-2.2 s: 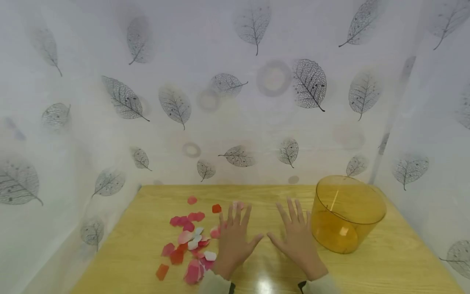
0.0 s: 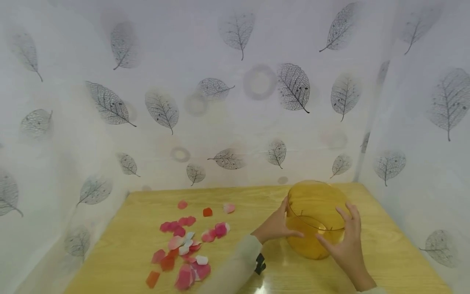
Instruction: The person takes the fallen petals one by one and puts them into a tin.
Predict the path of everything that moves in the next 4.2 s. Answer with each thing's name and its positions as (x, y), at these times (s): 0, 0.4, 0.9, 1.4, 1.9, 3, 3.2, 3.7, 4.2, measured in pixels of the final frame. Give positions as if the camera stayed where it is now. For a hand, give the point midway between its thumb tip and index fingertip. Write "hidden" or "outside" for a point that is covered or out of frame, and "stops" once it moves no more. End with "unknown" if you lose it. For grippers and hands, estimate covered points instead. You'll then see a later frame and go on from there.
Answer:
translucent amber plastic container: (316, 220) (306, 223) (320, 220) stops
coral pink petal: (217, 231) (217, 231) (217, 231) (217, 231) hidden (219, 232) (219, 232) (222, 221) (251, 203)
left hand: (297, 214) (287, 219) (298, 216) (289, 236) (232, 233) (221, 229) (221, 228) (222, 222) (250, 204)
right hand: (325, 222) (315, 227) (307, 228) (310, 232) (310, 231) (311, 233) stops

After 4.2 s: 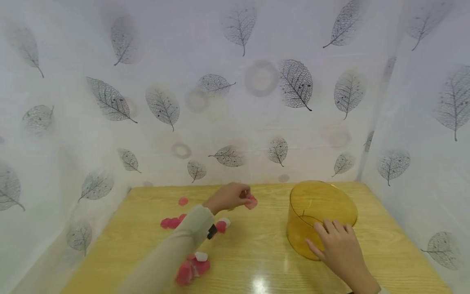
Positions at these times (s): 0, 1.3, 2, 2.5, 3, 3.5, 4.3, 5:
coral pink petal: (250, 202) (317, 199) (302, 246) stops
white petal: (201, 256) (201, 256) (201, 256) (201, 256) (201, 256) (203, 252) (218, 238) (277, 195)
left hand: (249, 202) (316, 202) (318, 202) (282, 206) (216, 249) (203, 257) (217, 240) (276, 199)

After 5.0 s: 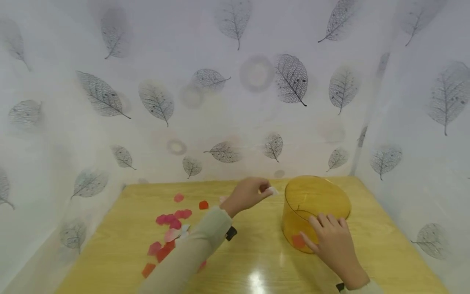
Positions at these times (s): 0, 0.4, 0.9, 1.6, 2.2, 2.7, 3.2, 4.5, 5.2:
white petal: (272, 191) (304, 189) (311, 192) (301, 211) stops
magenta petal: (217, 221) (217, 221) (217, 221) (217, 221) (217, 221) (217, 221) (218, 222) (244, 193) (304, 195)
left hand: (271, 194) (301, 193) (308, 195) (311, 195) (287, 185) (223, 218) (217, 224) (245, 196) (303, 198)

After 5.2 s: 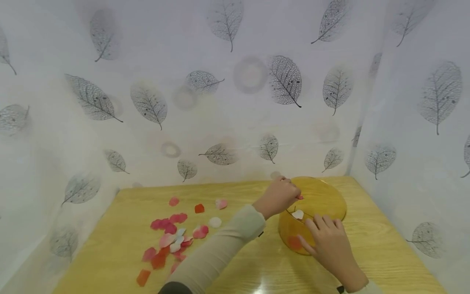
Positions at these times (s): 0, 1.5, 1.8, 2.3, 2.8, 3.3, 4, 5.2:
magenta petal: (300, 197) (297, 216) stops
white petal: (214, 222) (214, 222) (214, 222) (214, 222) (215, 221) (216, 219) (243, 202) hidden
left hand: (299, 200) (295, 195) (265, 197) (219, 218) (216, 222) (218, 220) (247, 204) (305, 208)

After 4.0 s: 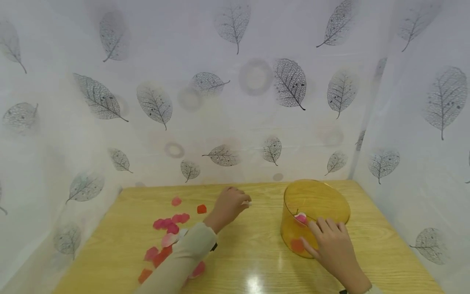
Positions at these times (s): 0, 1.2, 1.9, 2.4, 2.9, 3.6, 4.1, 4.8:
white petal: (247, 203) hidden (292, 232) stops
left hand: (250, 205) (308, 210) (295, 210) (234, 219) (208, 226) (207, 228) (205, 228) (203, 221)

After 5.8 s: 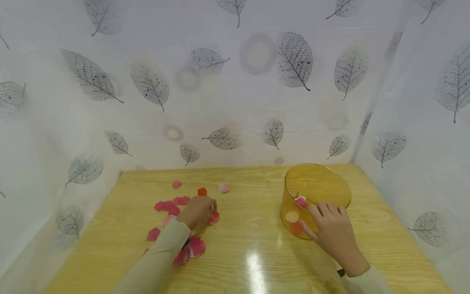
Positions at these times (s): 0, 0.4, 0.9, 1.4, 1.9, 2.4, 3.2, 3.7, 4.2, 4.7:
rose red petal: (213, 216) (213, 217) (218, 214) (274, 179) (314, 185) (306, 219) stops
left hand: (213, 213) (213, 216) (218, 210) (271, 179) (313, 184) (316, 188) (241, 212) (181, 218) (172, 226) (173, 224)

